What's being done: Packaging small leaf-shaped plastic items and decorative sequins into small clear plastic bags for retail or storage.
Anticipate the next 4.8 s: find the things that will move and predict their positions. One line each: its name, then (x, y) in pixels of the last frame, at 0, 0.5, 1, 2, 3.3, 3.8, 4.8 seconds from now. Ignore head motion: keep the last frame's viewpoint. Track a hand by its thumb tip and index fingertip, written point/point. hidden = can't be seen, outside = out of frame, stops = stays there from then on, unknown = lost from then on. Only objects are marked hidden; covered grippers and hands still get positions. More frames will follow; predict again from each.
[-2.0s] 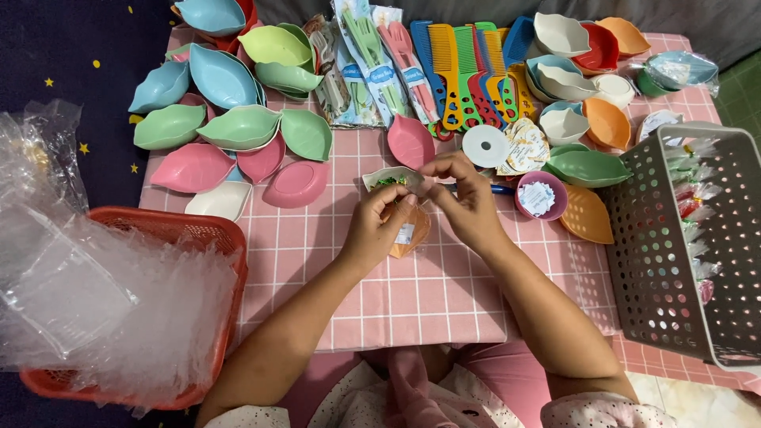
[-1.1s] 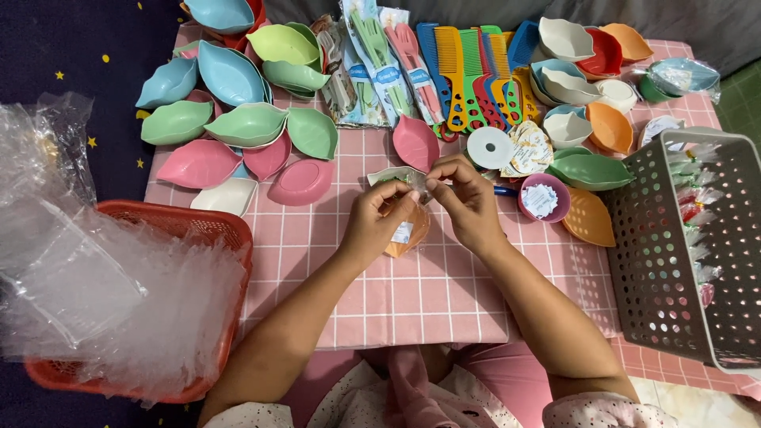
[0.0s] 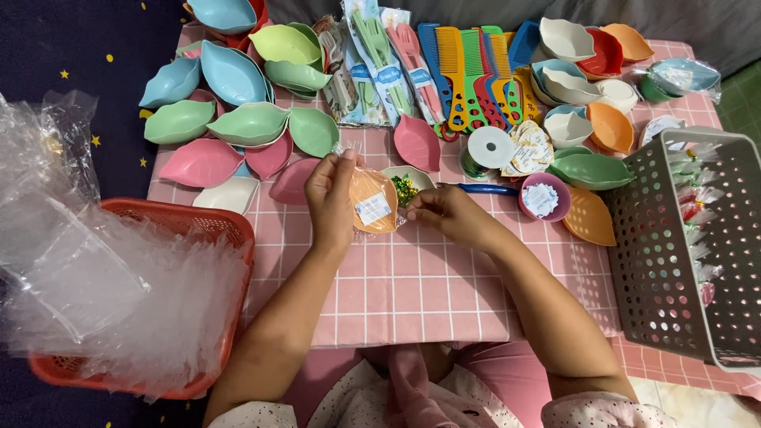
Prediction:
orange leaf dish in clear bag: (372, 200) (405, 218) (412, 217) hidden (728, 327) (721, 318) (721, 318)
small twist tie: (402, 214) (412, 185) (419, 188) hidden hidden hidden hidden
left hand: (352, 155)/(359, 168) (408, 184)/(403, 197) (418, 196)/(416, 193) (359, 162)/(344, 142) (359, 164)/(346, 138) (358, 162)/(344, 136) (363, 163)/(353, 136)
right hand: (410, 213)/(408, 218) (416, 190)/(415, 183) (425, 186)/(424, 184) unknown

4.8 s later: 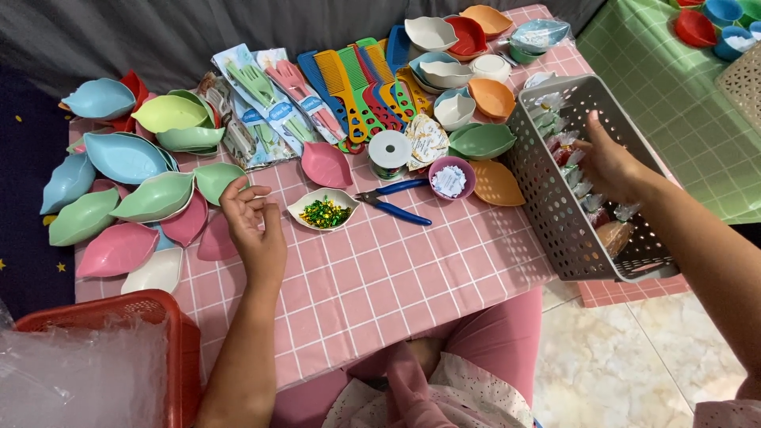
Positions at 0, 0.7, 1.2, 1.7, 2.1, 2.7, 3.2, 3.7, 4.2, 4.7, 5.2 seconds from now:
green leaf-shaped dish: (483, 141) (483, 141) (483, 141) (483, 141) (483, 141) (483, 141) (483, 141) (483, 141) (483, 141) (477, 143) (408, 156)
small clear plastic bag: hidden hidden hidden hidden hidden outside (370, 351) (361, 329) (375, 307) (386, 294) (368, 295)
left hand: (269, 202)/(250, 181) (263, 201)/(251, 183) (334, 248)/(332, 250) (143, 369)/(132, 364) (84, 402)/(98, 374) outside (350, 285)/(355, 280) (342, 293)/(335, 266) (333, 300)/(325, 282) (348, 257)/(366, 258) (340, 247)/(352, 253)
right hand: (596, 113)/(574, 136) (494, 208)/(505, 193) (473, 188)/(472, 190) (476, 188)/(473, 186) (478, 185)/(473, 182) (476, 180)/(474, 180) (478, 179)/(478, 184) (482, 178)/(480, 180) (484, 178)/(480, 178) (498, 137)/(505, 146) (435, 142)/(435, 122)

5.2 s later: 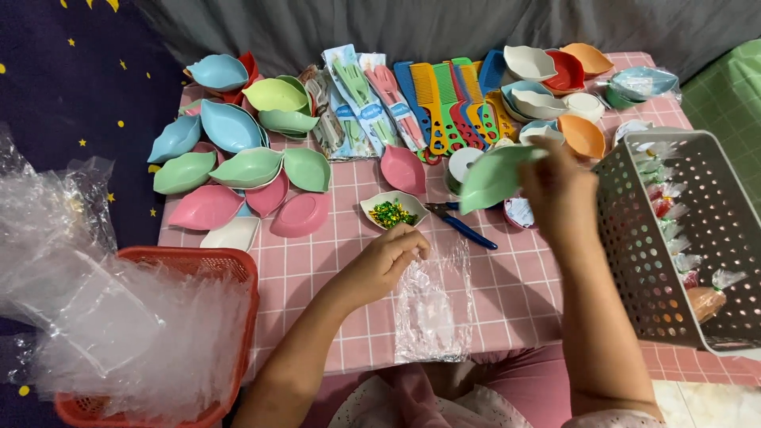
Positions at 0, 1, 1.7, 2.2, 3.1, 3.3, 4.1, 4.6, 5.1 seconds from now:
green leaf-shaped dish: (497, 176) (431, 240) (410, 273) (428, 243) (419, 239) (419, 238) (421, 241) (422, 241) (431, 252)
small clear plastic bag: (433, 303) (386, 298) (396, 318) (411, 283) (411, 269) (411, 268) (412, 270) (413, 270) (420, 275)
small white paper label: hidden hidden hidden hidden hidden hidden hidden (520, 193) (466, 204)
left hand: (414, 249)/(425, 258) (411, 245)/(414, 198) (403, 236)/(406, 205) (414, 212)/(419, 222) (403, 213)/(433, 232) (404, 212)/(433, 240) (412, 213)/(410, 220) (405, 213)/(416, 233) (427, 220)/(430, 228)
right hand: (528, 167)/(534, 147) (448, 212)/(444, 209) (425, 247)/(425, 243) (443, 214)/(443, 211) (530, 207)/(544, 206) (526, 209)/(539, 207) (520, 207)/(535, 207) (532, 191)/(535, 191) (477, 203)/(472, 199)

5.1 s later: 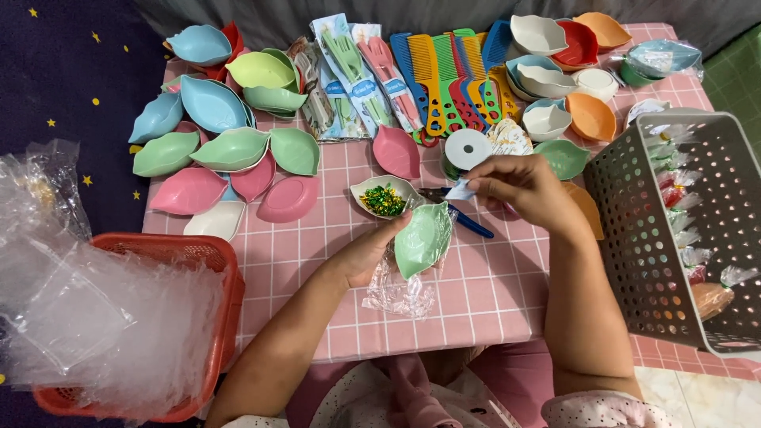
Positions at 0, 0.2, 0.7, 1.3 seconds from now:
small clear plastic bag: (410, 264) (413, 263) (415, 260) (414, 249)
small white paper label: (460, 190) (438, 206) (423, 235) (418, 234)
left hand: (417, 207)/(424, 214) (415, 206)/(423, 231) (406, 209)/(419, 228) (404, 200)/(415, 200)
right hand: (472, 189)/(467, 185) (453, 204)/(445, 198) (432, 217)/(431, 220) (431, 205)/(425, 196)

